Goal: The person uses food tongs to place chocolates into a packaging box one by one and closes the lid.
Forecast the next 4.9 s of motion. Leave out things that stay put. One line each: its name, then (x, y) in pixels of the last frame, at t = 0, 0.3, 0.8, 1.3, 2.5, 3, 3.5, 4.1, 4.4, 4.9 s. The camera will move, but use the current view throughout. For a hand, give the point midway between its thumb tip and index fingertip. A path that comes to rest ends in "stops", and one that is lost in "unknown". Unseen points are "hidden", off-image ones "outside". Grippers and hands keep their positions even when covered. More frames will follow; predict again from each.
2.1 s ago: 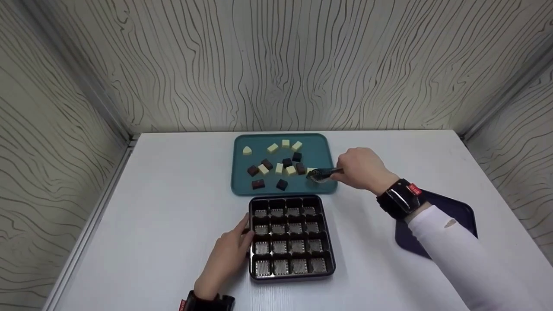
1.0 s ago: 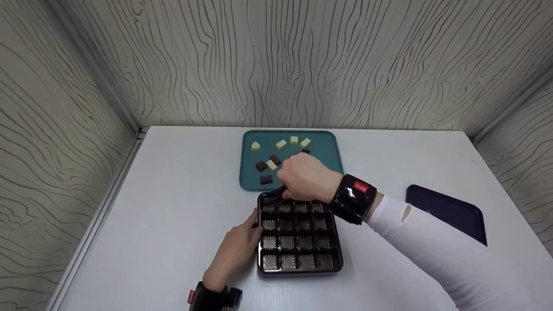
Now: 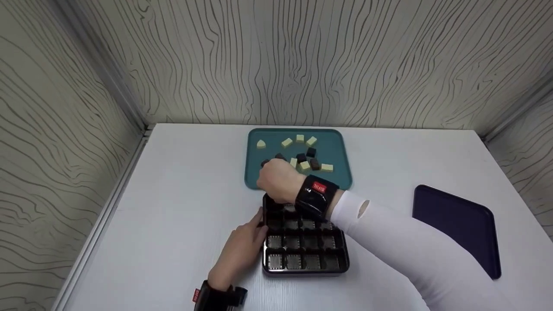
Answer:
gray food tongs: (275, 200) (275, 198) (305, 181) (327, 174) (310, 174) (308, 174) (312, 171) (310, 189) (307, 193) (296, 196)
dark square chocolate: (296, 179) (296, 179) (296, 179) (296, 179) (296, 180) (295, 179) (296, 174) (294, 195) (292, 201) (290, 206)
right hand: (281, 194) (287, 194) (323, 191) (342, 187) (326, 186) (325, 186) (328, 185) (331, 202) (326, 204) (312, 203)

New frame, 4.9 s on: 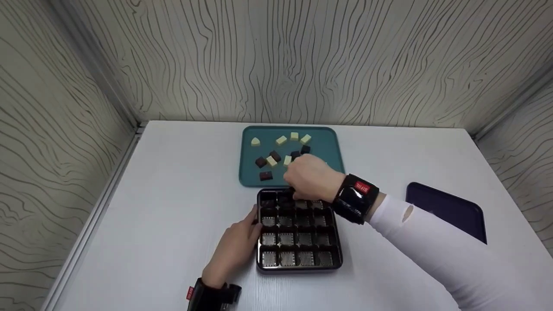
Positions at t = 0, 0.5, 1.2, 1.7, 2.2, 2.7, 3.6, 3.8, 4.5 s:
gray food tongs: (290, 194) (287, 195) (292, 190) (314, 176) (307, 173) (286, 172) (279, 170) stops
right hand: (306, 200) (303, 199) (312, 199) (333, 190) (323, 186) (303, 182) (295, 180) stops

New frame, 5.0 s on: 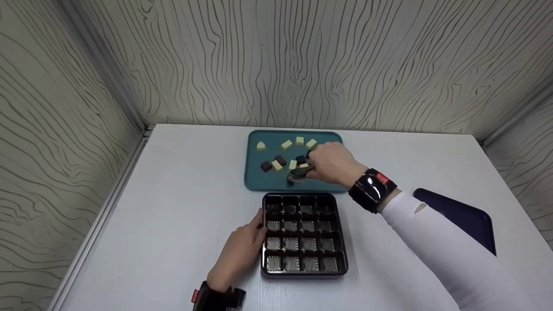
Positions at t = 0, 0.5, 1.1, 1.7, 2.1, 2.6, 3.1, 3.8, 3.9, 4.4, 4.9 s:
gray food tongs: (305, 171) (299, 174) (301, 175) (323, 186) (324, 194) (317, 196) (310, 200) (318, 193) (325, 189) (341, 181) (335, 161)
brown rectangular chocolate: (291, 179) (289, 181) (290, 181) (306, 195) (307, 204) (306, 206) stops
right hand: (321, 181) (314, 182) (319, 183) (345, 197) (344, 204) (333, 204) (327, 207) (336, 201) (343, 200) (357, 195) (354, 176)

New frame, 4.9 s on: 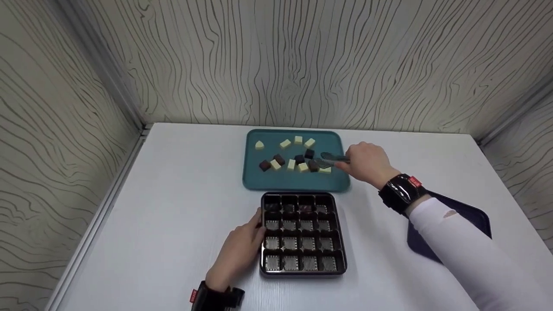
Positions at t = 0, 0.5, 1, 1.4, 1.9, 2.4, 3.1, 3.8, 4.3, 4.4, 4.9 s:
gray food tongs: (334, 161) (324, 161) (326, 170) (331, 177) (331, 176) (336, 173) (344, 193) (337, 196) (329, 199) stops
brown chocolate block: (314, 167) (313, 166) (313, 173) (316, 179) (317, 179) (319, 176) (324, 203) (324, 207) stops
right hand: (352, 175) (340, 174) (342, 183) (348, 187) (346, 185) (354, 186) (362, 204) (354, 206) (345, 206) stops

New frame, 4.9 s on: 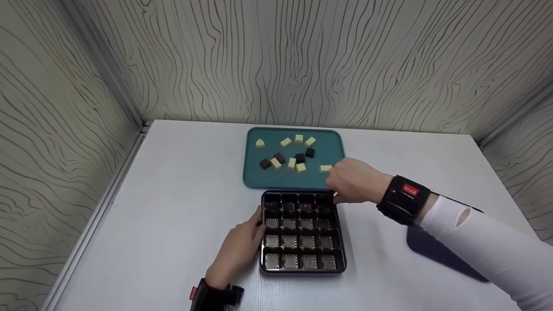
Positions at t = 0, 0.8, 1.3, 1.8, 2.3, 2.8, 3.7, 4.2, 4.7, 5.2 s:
gray food tongs: (333, 195) (360, 172) (355, 168) (343, 167) (339, 169) (340, 171) (323, 185) (297, 207) (287, 211) (277, 215)
white rectangular chocolate: (326, 168) (326, 168) (326, 168) (324, 166) (322, 169) (322, 170) (300, 187) (278, 212) (274, 218) (271, 219)
right hand: (348, 205) (374, 186) (368, 182) (356, 181) (354, 181) (354, 184) (344, 198) (320, 218) (307, 219) (291, 215)

